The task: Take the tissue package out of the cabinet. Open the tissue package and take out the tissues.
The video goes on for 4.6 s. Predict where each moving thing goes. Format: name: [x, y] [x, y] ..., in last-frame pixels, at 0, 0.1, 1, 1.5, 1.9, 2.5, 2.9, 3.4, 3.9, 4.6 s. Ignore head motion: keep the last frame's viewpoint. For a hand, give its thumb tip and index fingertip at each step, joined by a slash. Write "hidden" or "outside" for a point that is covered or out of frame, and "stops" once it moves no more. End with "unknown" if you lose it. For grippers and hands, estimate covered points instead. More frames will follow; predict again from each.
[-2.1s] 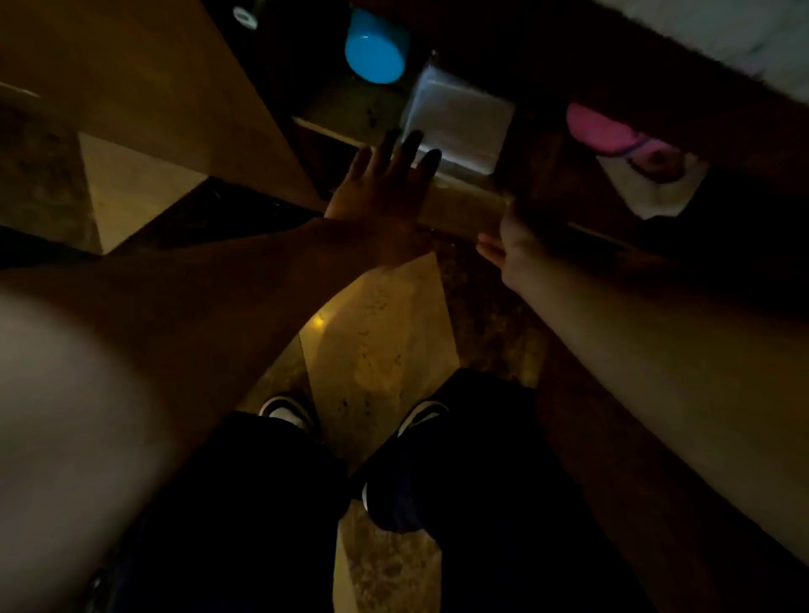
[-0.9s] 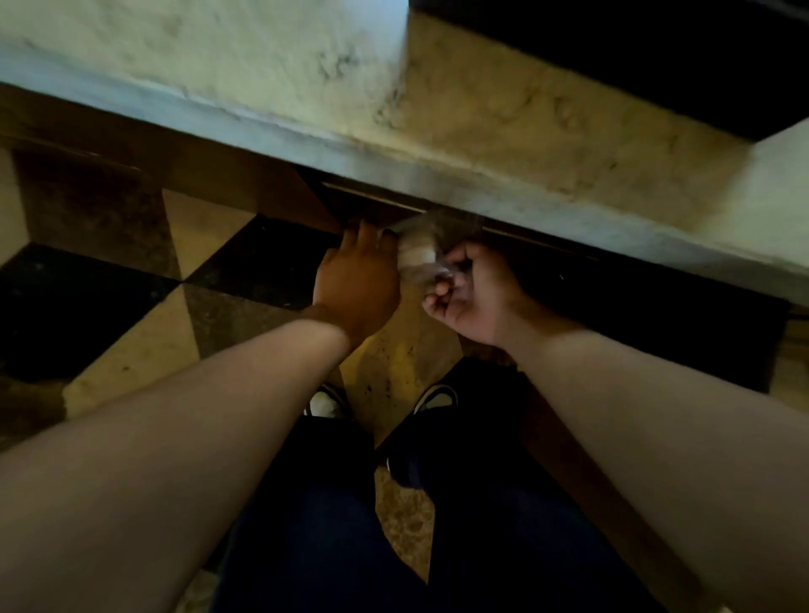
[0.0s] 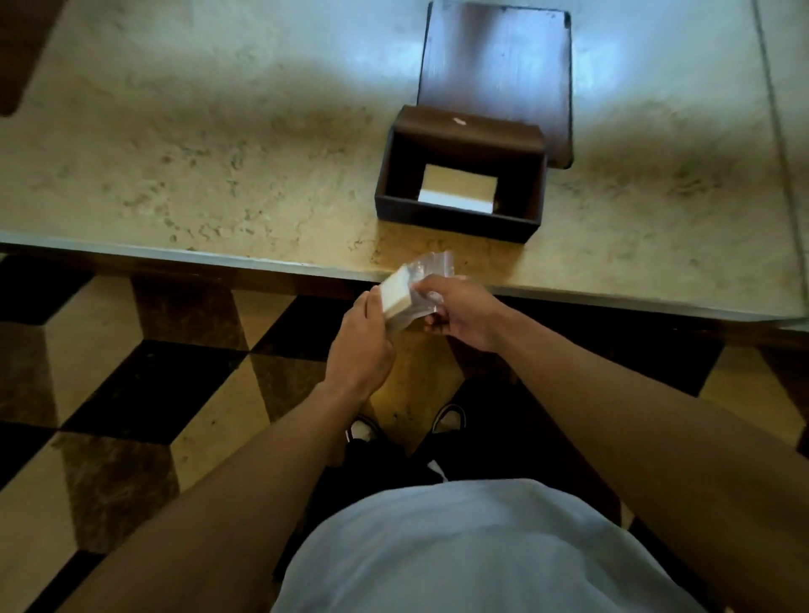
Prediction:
clear plastic zip bag: [411, 289] [424, 271] [607, 152] [610, 177] [588, 207] [596, 199] [600, 194] [600, 200] [601, 200] [595, 204]
stack of white tissues: [397, 293] [408, 276] [579, 169] [593, 186] [578, 217] [594, 205] [601, 201] [595, 204] [597, 206] [589, 215]
left hand: [385, 327]/[376, 286] [397, 311]/[389, 271] [593, 207]/[603, 131] [646, 129]/[632, 108] [670, 125]/[639, 156] [658, 110]/[647, 137] [662, 109]/[647, 138] [648, 117]/[643, 141] [642, 118]/[639, 142] [648, 124]/[632, 153]
right hand: [417, 284]/[414, 289] [433, 268]/[431, 272] [678, 128]/[647, 128] [682, 132]/[652, 135] [665, 133]/[629, 148] [672, 112]/[658, 132] [659, 111]/[657, 131] [658, 126]/[652, 136] [650, 128]/[652, 138] [649, 132]/[650, 138]

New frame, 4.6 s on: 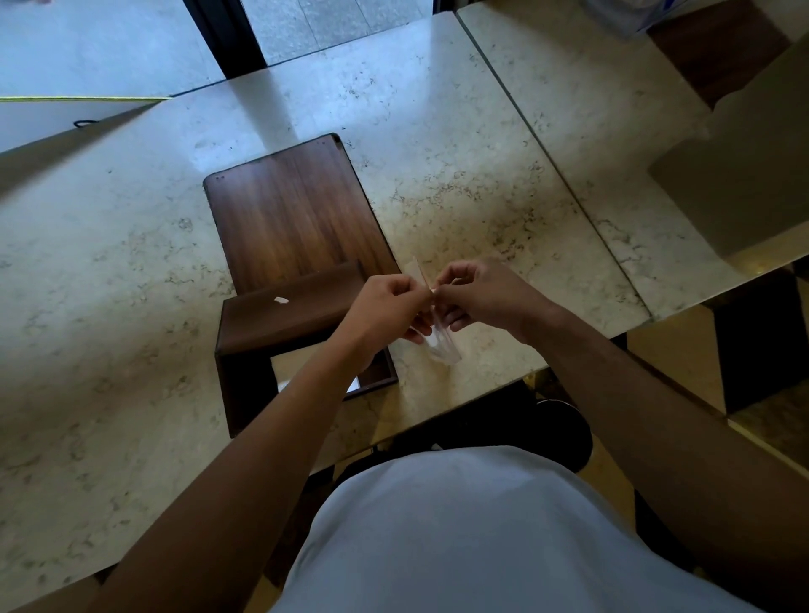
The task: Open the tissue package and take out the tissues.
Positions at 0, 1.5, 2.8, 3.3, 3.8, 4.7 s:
clear plastic zip bag: [435, 325] [434, 286] [446, 283] [462, 301] [465, 289] [450, 280]
stack of white tissues: [435, 337] [433, 291] [439, 289] [453, 305] [450, 289] [456, 277]
left hand: [427, 288]/[429, 312] [404, 293]/[378, 309] [413, 298]/[399, 282] [429, 285]/[400, 294] [424, 273]/[421, 278] [403, 264]/[418, 273]
right hand: [431, 298]/[434, 300] [469, 267]/[487, 276] [499, 301]/[489, 305] [483, 319]/[495, 323] [482, 289]/[478, 291] [475, 280]/[468, 283]

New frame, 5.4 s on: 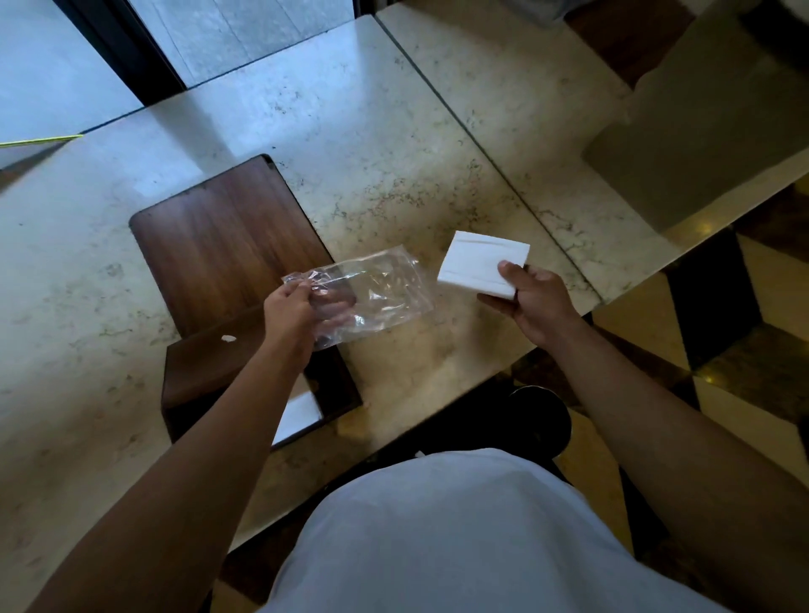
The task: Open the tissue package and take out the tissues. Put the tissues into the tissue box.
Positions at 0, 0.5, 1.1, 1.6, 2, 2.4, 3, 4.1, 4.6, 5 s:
clear plastic zip bag: [362, 296] [416, 317] [420, 304] [430, 315] stops
stack of white tissues: [483, 264] [460, 270] [467, 294] [381, 277] [288, 343] [269, 388] [288, 395] stops
dark brown wooden tissue box: [240, 386] [240, 386] [240, 386] [240, 386] [240, 386] [240, 386] [240, 386] [240, 386] [240, 386] [268, 391]
left hand: [310, 286]/[324, 286] [375, 288]/[381, 290] [405, 271]/[404, 281] [313, 264]/[369, 286] [223, 361]/[247, 358] [221, 419]/[217, 409] [235, 419]/[228, 431] [241, 410]/[232, 429] [157, 374]/[167, 377] [158, 387]/[160, 389]
right hand: [499, 266]/[494, 269] [479, 274]/[475, 274] [491, 296]/[486, 295] [397, 277]/[390, 272] [290, 346]/[289, 342] [272, 378]/[272, 386] [288, 382]/[298, 377] [301, 382]/[308, 379] [281, 319]/[281, 319] [320, 302]/[322, 307]

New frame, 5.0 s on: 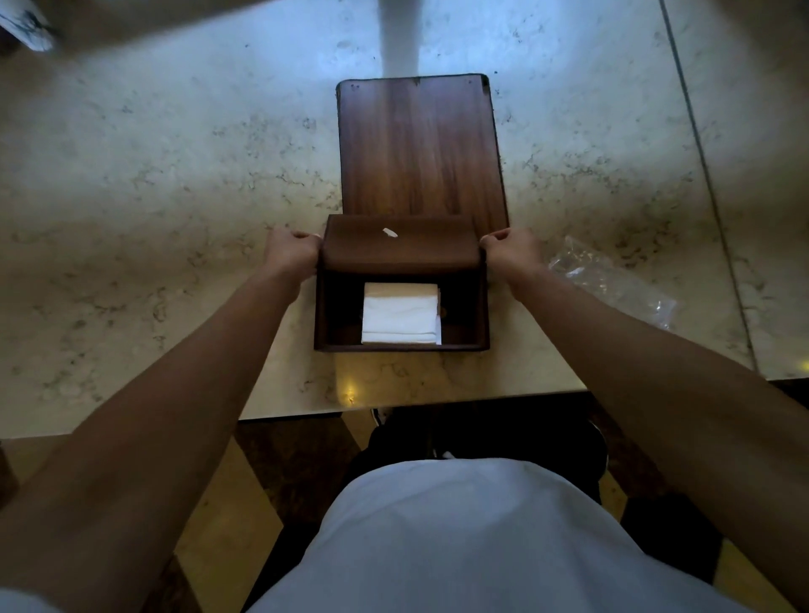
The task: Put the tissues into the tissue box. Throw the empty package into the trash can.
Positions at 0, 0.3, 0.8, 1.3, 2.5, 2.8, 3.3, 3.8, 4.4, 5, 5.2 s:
stack of white tissues: [401, 312] [401, 312] [401, 312] [401, 312] hidden hidden hidden [408, 246] [410, 269] [411, 280] [411, 281]
dark brown wooden tissue box: [402, 297] [402, 296] [401, 289] [400, 309] [401, 307] [401, 306] [404, 281] [410, 267] [409, 276] [409, 284] [409, 285]
left hand: [319, 246]/[323, 248] [328, 236]/[331, 234] [295, 221]/[308, 228] [306, 299]/[307, 293] [319, 298]/[317, 303] [327, 267]/[331, 289] [299, 225]/[332, 259] [327, 238]/[318, 242] [334, 297]/[320, 263] [339, 308]/[323, 274] [338, 300]/[317, 263]
right hand: [487, 240]/[483, 246] [480, 240]/[479, 235] [498, 229]/[492, 229] [489, 294]/[491, 293] [491, 289]/[486, 305] [495, 268]/[470, 298] [511, 220]/[477, 262] [494, 230]/[504, 234] [480, 281]/[492, 255] stops

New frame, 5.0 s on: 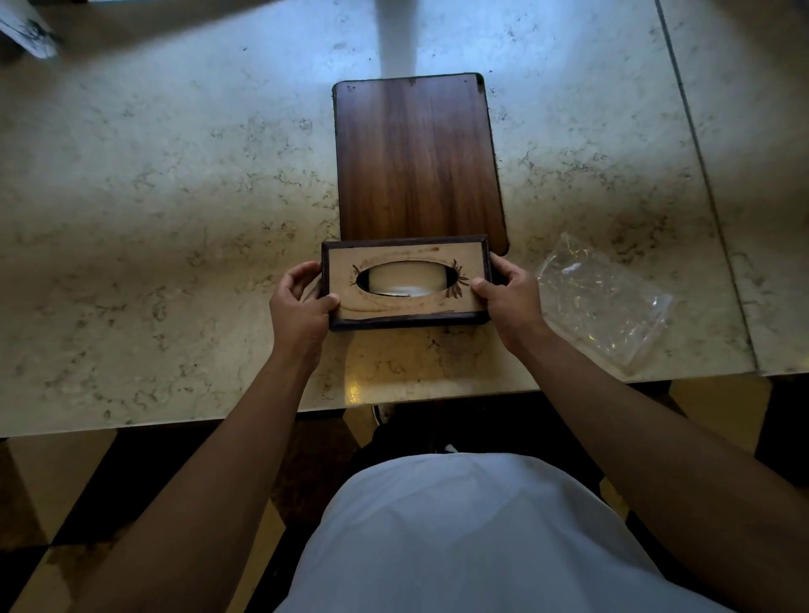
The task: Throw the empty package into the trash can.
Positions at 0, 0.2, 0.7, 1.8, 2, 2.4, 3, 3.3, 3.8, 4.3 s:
clear plastic zip bag: [605, 300] [605, 300] [605, 300] [602, 308] [629, 292] [607, 354] [606, 399] [680, 432] [705, 477] [608, 460]
dark brown wooden tissue box: [406, 282] [406, 283] [389, 275] [389, 275] [389, 275] [389, 275] [389, 275] [389, 275] [389, 275] hidden
left hand: [335, 305]/[319, 272] [333, 297]/[313, 261] [471, 244]/[465, 212] [572, 281]/[568, 283] [572, 298]/[574, 293] [553, 349]/[553, 358] [579, 378]/[594, 377] [636, 389]/[663, 396] [706, 460]/[715, 426] [606, 440]/[610, 438]
right hand: [475, 284]/[486, 256] [476, 282]/[488, 252] [560, 260]/[569, 248] [656, 327]/[667, 330] [674, 344]/[661, 364] [630, 367]/[620, 362] [648, 414]/[639, 400] [715, 446]/[715, 427] [724, 503]/[752, 493] [614, 487]/[615, 490]

